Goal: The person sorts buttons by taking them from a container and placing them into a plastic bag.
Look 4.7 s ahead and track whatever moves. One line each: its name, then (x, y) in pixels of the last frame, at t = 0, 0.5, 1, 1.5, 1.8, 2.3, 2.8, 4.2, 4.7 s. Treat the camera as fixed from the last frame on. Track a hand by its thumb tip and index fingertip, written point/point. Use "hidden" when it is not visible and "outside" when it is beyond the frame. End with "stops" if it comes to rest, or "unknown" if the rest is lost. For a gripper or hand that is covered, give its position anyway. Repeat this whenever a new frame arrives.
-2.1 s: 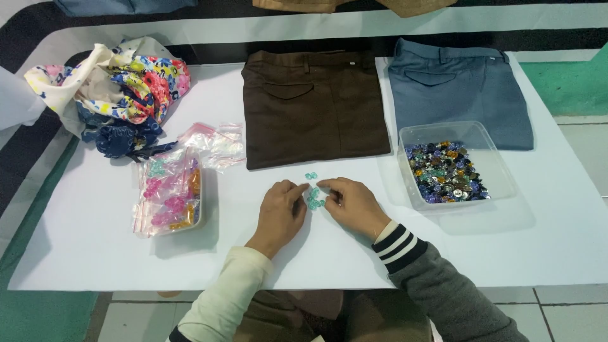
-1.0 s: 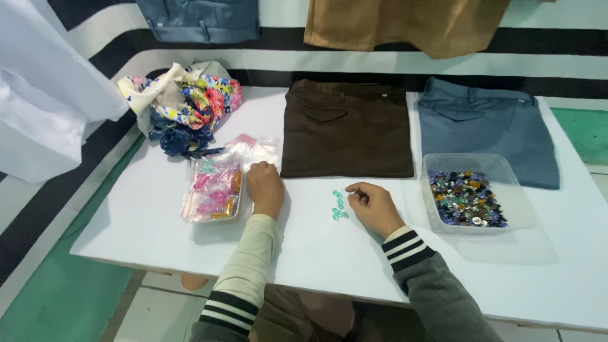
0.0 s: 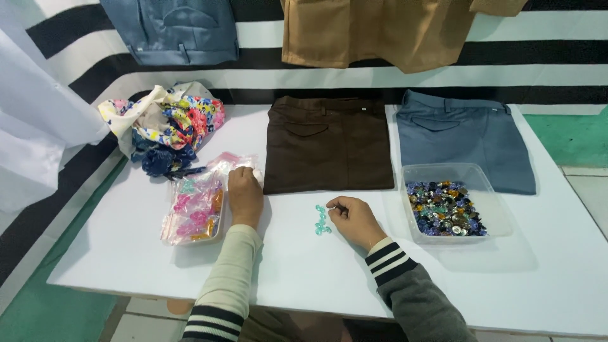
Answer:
small clear zip bag: (244, 167) (333, 175) (333, 180) (326, 173) (334, 171) (335, 176) (334, 179) (322, 188) (321, 187)
left hand: (249, 177)/(253, 176) (336, 186)/(336, 192) (334, 191)/(333, 196) (335, 189)/(335, 186) (336, 186)/(335, 188) (334, 188)/(334, 173) (340, 196)/(341, 190) (332, 196)/(326, 175) (334, 196)/(327, 175)
right hand: (335, 212)/(328, 209) (341, 181)/(340, 181) (339, 185)/(336, 184) (339, 194)/(334, 183) (337, 197)/(334, 185) (347, 189)/(345, 186) (349, 197)/(344, 180) (342, 218)/(330, 208) (337, 223)/(330, 222)

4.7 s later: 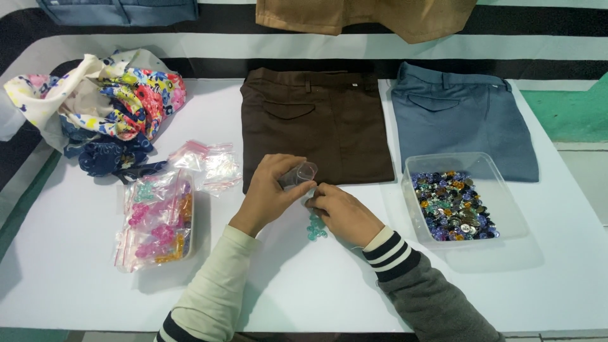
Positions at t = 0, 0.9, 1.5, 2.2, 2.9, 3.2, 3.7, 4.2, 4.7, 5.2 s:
small clear zip bag: (299, 176) (308, 170) (305, 170) (297, 168) (315, 185) (316, 178) (301, 171) (299, 171) (316, 189) (300, 169)
bunch of teal buttons: (315, 226) (315, 226) (315, 226) (313, 229) (315, 234) (315, 234) (315, 234) (314, 235) (310, 195) (301, 187)
left hand: (314, 186)/(306, 162) (322, 180)/(310, 160) (320, 175)/(309, 161) (312, 172)/(301, 157) (328, 196)/(321, 170) (329, 188)/(321, 164) (316, 168)/(305, 154) (317, 172)/(305, 157) (335, 199)/(327, 175) (314, 168)/(305, 153)
right hand: (317, 213)/(310, 211) (350, 164)/(342, 158) (329, 194)/(325, 187) (315, 226)/(303, 222) (342, 177)/(337, 167) (341, 176)/(334, 167) (323, 218)/(315, 214) (318, 231)/(309, 228) (337, 185)/(332, 176) (319, 232)/(317, 214)

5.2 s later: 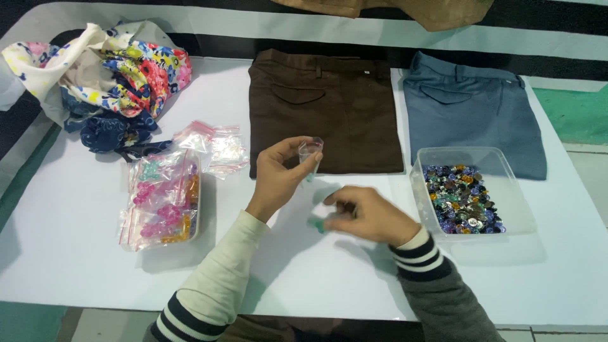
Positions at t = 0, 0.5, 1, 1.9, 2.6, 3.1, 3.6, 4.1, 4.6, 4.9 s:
small clear zip bag: (310, 157) (316, 167) (333, 176) (341, 170) (339, 176) (337, 176) (342, 194) (343, 182) (347, 185) (353, 169)
bunch of teal buttons: (310, 176) (306, 173) (323, 184) (341, 191) (340, 194) (340, 197) (338, 208) (345, 199) (350, 196) (344, 182)
left hand: (325, 156)/(316, 141) (332, 175)/(321, 153) (349, 187)/(340, 163) (335, 172)/(335, 159) (339, 179)/(339, 180) (327, 167)/(331, 171) (341, 185)/(341, 183) (335, 180)/(332, 181) (333, 183)/(339, 178) (357, 185)/(353, 165)
right hand: (326, 222)/(324, 204) (334, 209)/(327, 198) (355, 172)/(350, 158) (347, 182)/(341, 185) (344, 180)/(336, 159) (344, 185)/(340, 164) (348, 186)/(341, 171) (340, 181)/(336, 175) (355, 181)/(352, 143) (363, 169)/(369, 141)

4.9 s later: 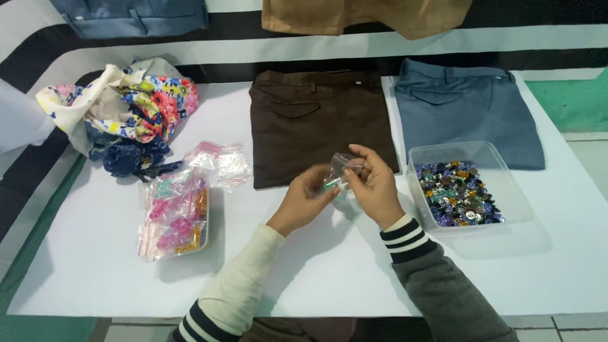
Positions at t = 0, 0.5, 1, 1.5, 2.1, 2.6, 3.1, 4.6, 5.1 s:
small clear zip bag: (337, 173) (330, 182) (329, 181) (311, 190) (197, 165) (187, 170) (184, 181) stops
bunch of teal buttons: (330, 186) (322, 189) (325, 184) (304, 189) (180, 162) (180, 167) (178, 182) stops
left hand: (342, 188)/(338, 170) (333, 196)/(332, 181) (332, 187)/(322, 167) (303, 195)/(303, 181) (184, 174)/(167, 164) (192, 181)/(182, 167) (288, 227)/(280, 206) (389, 200)/(392, 181) (446, 179)/(442, 175)
right hand: (347, 173)/(350, 146) (345, 179)/(344, 177) (338, 182)/(339, 179) (321, 184)/(321, 181) (212, 171)/(215, 151) (219, 169)/(227, 151) (284, 172)/(290, 148) (378, 266)/(378, 243) (402, 246)/(409, 233)

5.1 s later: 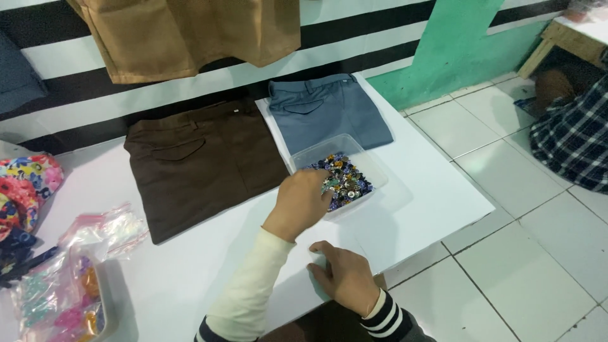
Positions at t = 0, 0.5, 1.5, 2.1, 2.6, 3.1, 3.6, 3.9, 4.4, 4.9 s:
left hand: (327, 192)/(323, 189) (307, 169)/(317, 158) (307, 167)/(317, 163) (317, 171)/(324, 166) (323, 184)/(324, 183) (320, 164)/(325, 166) (318, 167)/(322, 171) (320, 174)/(318, 177) (331, 160)/(334, 149) (325, 163)/(325, 157)
right hand: (312, 267)/(315, 251) (356, 193)/(349, 188) (333, 170)/(331, 164) (332, 174)/(326, 168) (342, 160)/(339, 158) (346, 171)/(340, 172) (346, 157)/(333, 154) (346, 169)/(336, 168) (341, 150)/(333, 150) (336, 199)/(340, 193)

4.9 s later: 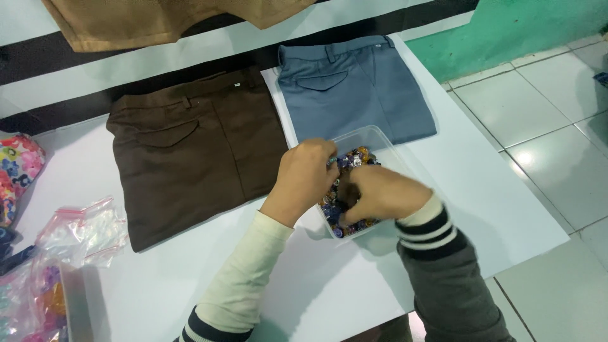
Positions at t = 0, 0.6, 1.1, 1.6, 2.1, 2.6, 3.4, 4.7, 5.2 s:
teal button: (333, 161) (336, 160) (339, 160) (324, 165) (212, 250) (200, 269) (206, 260) hidden (201, 264)
teal button: hidden hidden (353, 141) (346, 143) (224, 257) (201, 269) (213, 259) hidden (211, 261)
left hand: (332, 166)/(332, 157) (335, 169)/(337, 165) (344, 164)/(348, 156) (326, 170)/(329, 160) (217, 255)/(213, 245) (200, 276)/(202, 263) (201, 265)/(204, 258) (255, 211)/(257, 197) (299, 212)/(306, 202)
right hand: (340, 219)/(347, 209) (355, 167)/(343, 154) (355, 159)/(349, 132) (349, 148)/(335, 131) (226, 262)/(208, 252) (206, 271)/(194, 256) (214, 269)/(205, 247) (255, 274)/(244, 265) (335, 189)/(326, 189)

